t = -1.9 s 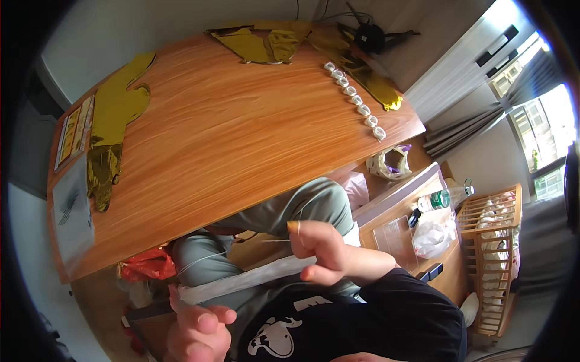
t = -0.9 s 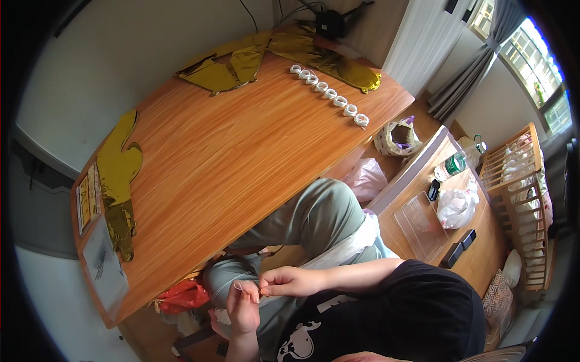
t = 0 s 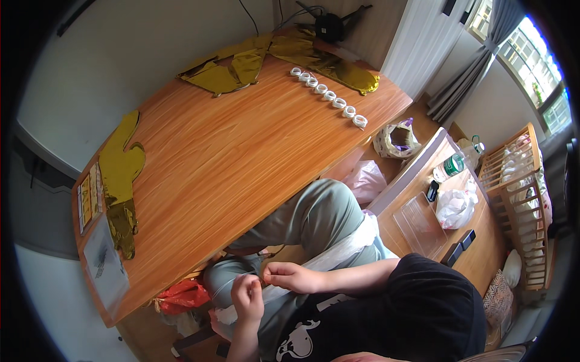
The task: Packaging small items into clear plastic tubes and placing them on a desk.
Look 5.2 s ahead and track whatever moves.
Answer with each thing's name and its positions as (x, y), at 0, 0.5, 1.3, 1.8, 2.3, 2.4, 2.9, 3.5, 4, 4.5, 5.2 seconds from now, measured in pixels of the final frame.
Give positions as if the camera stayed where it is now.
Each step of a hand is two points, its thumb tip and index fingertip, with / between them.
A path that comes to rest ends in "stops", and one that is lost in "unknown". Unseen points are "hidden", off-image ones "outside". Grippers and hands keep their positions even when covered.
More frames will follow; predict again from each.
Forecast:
white ribbon strand wound into a coil: (257, 275) (253, 271) (264, 274) (258, 269) (258, 272) (256, 280) (261, 291) (249, 286) (267, 282) (267, 277) (269, 269)
left hand: (258, 280)/(258, 281) (254, 288)/(253, 271) (256, 284)/(266, 277) (266, 287)/(262, 268) (255, 288)/(258, 271) (230, 290)/(249, 279) (246, 294)/(251, 288) (219, 297)/(248, 286) (242, 291)/(271, 279) (246, 284)/(269, 277) (273, 278)/(270, 267)
right hand: (267, 279)/(267, 282) (266, 277)/(269, 284) (276, 264)/(275, 269) (274, 278)/(276, 283) (272, 285)/(276, 291) (271, 284)/(274, 289) (270, 281)/(274, 287) (272, 280)/(273, 285) (277, 261)/(281, 270) (275, 262)/(279, 272) (278, 275)/(278, 282)

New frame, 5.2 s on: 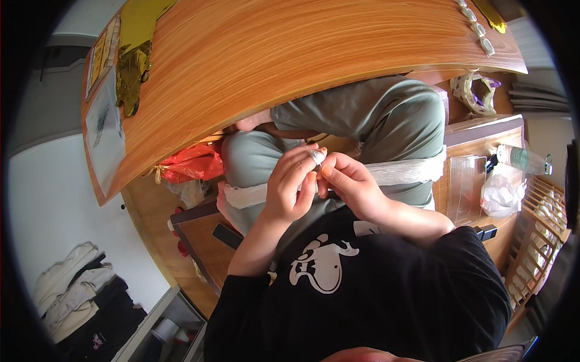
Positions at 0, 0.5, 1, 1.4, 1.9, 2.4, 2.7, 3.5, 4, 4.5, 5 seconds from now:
white ribbon strand wound into a coil: (317, 157) (312, 168) (321, 174) (326, 181) (316, 173) (326, 176) (323, 178) (322, 168) (321, 169) (317, 166) outside
left hand: (317, 170)/(320, 154) (316, 174)/(321, 168) (326, 185)/(326, 176) (333, 198)/(327, 186) (323, 185)/(323, 180) (327, 182)/(332, 177) (319, 178)/(329, 178) (317, 173)/(303, 161) (320, 175)/(309, 160) (319, 174)/(306, 159) (327, 187)/(316, 167)
right hand: (328, 169)/(323, 179) (328, 167)/(324, 167) (327, 178)/(321, 170) (326, 189)/(325, 175) (319, 163)/(325, 173) (318, 158)/(325, 172) (319, 161)/(326, 174) (335, 170)/(322, 153) (332, 168)/(326, 155) (332, 166)/(327, 155) outside

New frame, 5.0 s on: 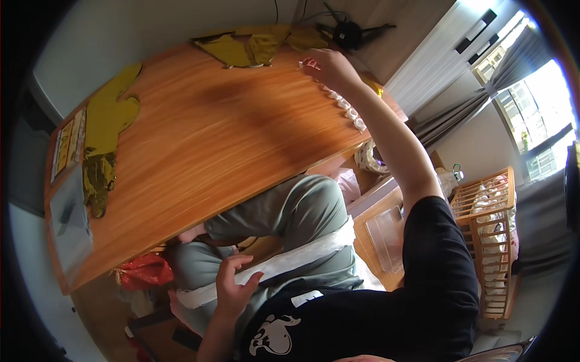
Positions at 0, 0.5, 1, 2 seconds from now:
left hand: (261, 274)/(248, 260) (250, 275)/(241, 267) (248, 269)/(241, 262) (240, 271)/(239, 265)
right hand: (305, 68)/(304, 64) (305, 70)/(303, 61) (299, 70)/(295, 62) (275, 255)/(273, 253)

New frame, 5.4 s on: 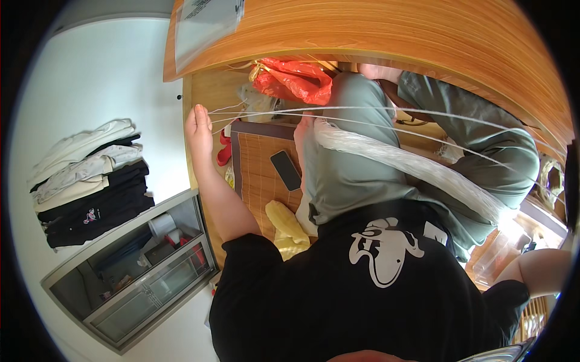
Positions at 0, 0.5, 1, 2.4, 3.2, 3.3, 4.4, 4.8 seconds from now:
white ribbon strand wound into a coil: (362, 113) (364, 116) (415, 128) (405, 148) (405, 147) (404, 151) (395, 166) (402, 167)
left hand: (196, 106)/(207, 117) (200, 105)/(213, 116) (293, 120)/(281, 96) (396, 148)/(404, 123) (396, 141)/(401, 127) (396, 137)/(400, 122) (370, 150)/(393, 122) (381, 162)/(400, 128)

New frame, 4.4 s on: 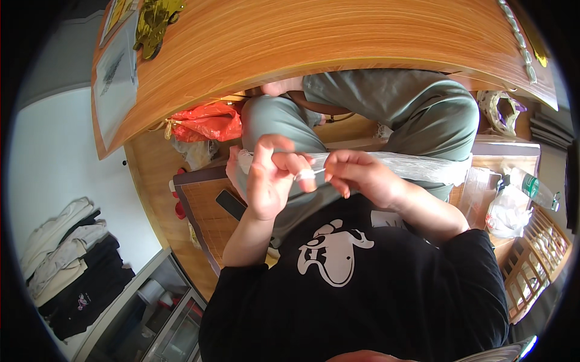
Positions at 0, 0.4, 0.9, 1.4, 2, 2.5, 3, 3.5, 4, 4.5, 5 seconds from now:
white ribbon strand wound into a coil: (305, 175) (314, 173) (319, 152) (319, 165) (325, 145) (325, 138) (321, 137) (320, 160) (328, 156) (335, 171) (345, 186)
left hand: (268, 172)/(291, 134) (285, 178)/(303, 136) (301, 180)/(300, 125) (258, 172)/(311, 133) (322, 174)/(312, 120) (317, 172)/(302, 110) (311, 164)/(299, 114) (328, 166)/(330, 132) (323, 168)/(311, 118) (331, 178)/(315, 120) (341, 187)/(329, 125)
right hand: (332, 161)/(329, 178) (336, 162)/(334, 176) (332, 181)/(333, 187) (334, 171)/(334, 181) (343, 161)/(342, 173) (340, 164)/(338, 177) (331, 156)/(330, 169) (332, 165)/(336, 166) (341, 162)/(342, 152) (344, 167)/(343, 160) (356, 179)/(354, 175)

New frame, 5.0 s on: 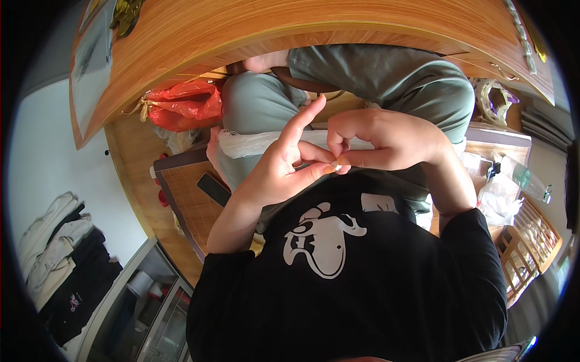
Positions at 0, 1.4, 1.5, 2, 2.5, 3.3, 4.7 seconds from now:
white ribbon strand wound into a coil: (335, 166) (323, 128) (319, 127) outside hidden hidden hidden
left hand: (331, 166)/(317, 98) (317, 136)/(295, 92) (317, 137)/(293, 96) (306, 138)/(279, 93) (303, 133)/(289, 96) (276, 122)/(267, 98) (319, 125)/(319, 106)
right hand: (348, 158)/(345, 153) (336, 134)/(323, 125) (334, 139)/(325, 128) unknown

